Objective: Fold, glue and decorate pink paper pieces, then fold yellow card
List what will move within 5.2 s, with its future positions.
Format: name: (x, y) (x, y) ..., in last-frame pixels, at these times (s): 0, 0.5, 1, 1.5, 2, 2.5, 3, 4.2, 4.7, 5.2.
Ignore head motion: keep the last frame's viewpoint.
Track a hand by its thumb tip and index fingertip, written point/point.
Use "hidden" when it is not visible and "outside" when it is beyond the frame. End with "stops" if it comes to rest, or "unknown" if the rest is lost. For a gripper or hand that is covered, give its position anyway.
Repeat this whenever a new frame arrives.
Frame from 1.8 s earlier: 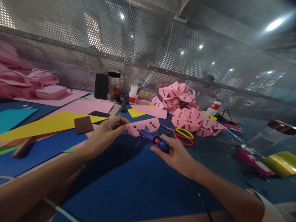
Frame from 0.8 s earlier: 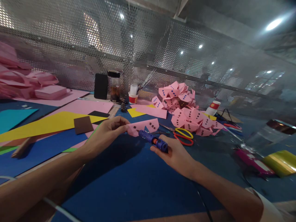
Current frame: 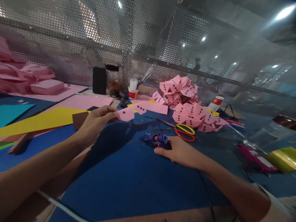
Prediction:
pink dotted paper cutout: (132, 111) (132, 112) (141, 119) (143, 120) (143, 120) (141, 118) stops
blue hot glue gun: (156, 140) (157, 138) (161, 133) (159, 136) (158, 135) (159, 136) (159, 136) (158, 136) (158, 136) (164, 131)
left hand: (121, 113)/(120, 114) (121, 114)/(120, 115) (129, 120)/(129, 120) (131, 120)/(130, 121) (130, 120)/(131, 121) (129, 119)/(129, 120) (128, 118)/(128, 119) stops
right hand: (156, 150)/(161, 152) (156, 148)/(163, 152) (156, 144)/(160, 147) (155, 143)/(160, 145) (154, 144)/(162, 146) (156, 143)/(162, 145) (155, 144)/(163, 147) (155, 145)/(165, 147) (155, 144)/(165, 147) (160, 143)/(164, 146)

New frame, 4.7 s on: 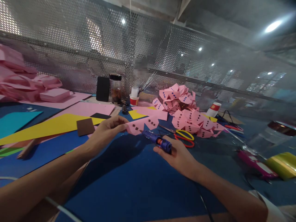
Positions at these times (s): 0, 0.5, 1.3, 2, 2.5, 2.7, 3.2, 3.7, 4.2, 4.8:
pink dotted paper cutout: (142, 124) (140, 123) (132, 113) (121, 109) (121, 109) (121, 109) (127, 114) (132, 118) stops
blue hot glue gun: (158, 141) (164, 136) (171, 142) (146, 136) (147, 136) (147, 136) (152, 130) (151, 132) (149, 133) (147, 137)
left hand: (129, 125)/(130, 125) (129, 123)/(129, 124) (120, 116)/(119, 117) (110, 113)/(107, 113) (111, 114)/(109, 114) (110, 114)/(108, 115) (116, 118)/(115, 119) (120, 121)/(120, 121) stops
right hand: (156, 149)/(165, 152) (160, 148)/(164, 151) (167, 155)/(171, 156) (144, 144)/(151, 148) (145, 144)/(151, 148) (144, 143)/(151, 148) (146, 140)/(152, 143) (145, 142)/(150, 145) (145, 141)/(151, 145) (151, 146)/(152, 144)

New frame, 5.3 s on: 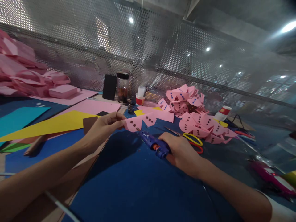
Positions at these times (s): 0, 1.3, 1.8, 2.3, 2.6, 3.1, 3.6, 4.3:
blue hot glue gun: (154, 144) (153, 145) (153, 143) (153, 143) (153, 143) (153, 143) (153, 143) (160, 138)

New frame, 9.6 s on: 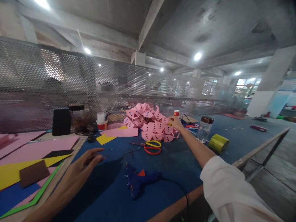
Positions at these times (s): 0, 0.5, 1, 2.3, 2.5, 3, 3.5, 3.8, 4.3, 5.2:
blue hot glue gun: (139, 179) (139, 179) (140, 181) (178, 156) stops
large yellow triangular card: (13, 172) (13, 172) (13, 172) (13, 172) (13, 172) (13, 172) outside outside (29, 148) (109, 158)
left hand: (106, 155)/(105, 151) (106, 155)/(106, 152) (105, 155)/(105, 152) (66, 161)/(64, 153) (61, 165)/(56, 164) (64, 160)/(59, 156) (60, 157)/(58, 160) (42, 150)/(45, 148) (14, 128)/outside (99, 142)/(114, 139)

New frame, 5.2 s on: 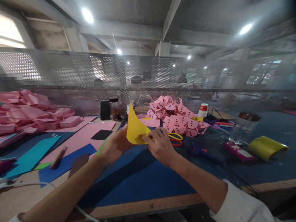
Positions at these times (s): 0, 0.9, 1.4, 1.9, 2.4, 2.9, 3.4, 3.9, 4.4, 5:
large yellow triangular card: (136, 129) (137, 152) (135, 147) (133, 144) (130, 151) (137, 160) (142, 156) (143, 156) stops
left hand: (128, 126)/(140, 125) (134, 143)/(137, 142) (133, 139)/(135, 135) (132, 135)/(131, 131) (134, 140)/(134, 137) (137, 144)/(138, 142) (139, 170)/(141, 172) (139, 169)/(141, 172) stops
right hand: (149, 141)/(141, 137) (152, 128)/(154, 124) (160, 124)/(160, 126) (163, 122)/(162, 125) (146, 158)/(144, 151) (150, 165)/(152, 167) (149, 169)/(151, 168) (149, 169)/(150, 168) (149, 168)/(150, 166) (149, 166)/(150, 167)

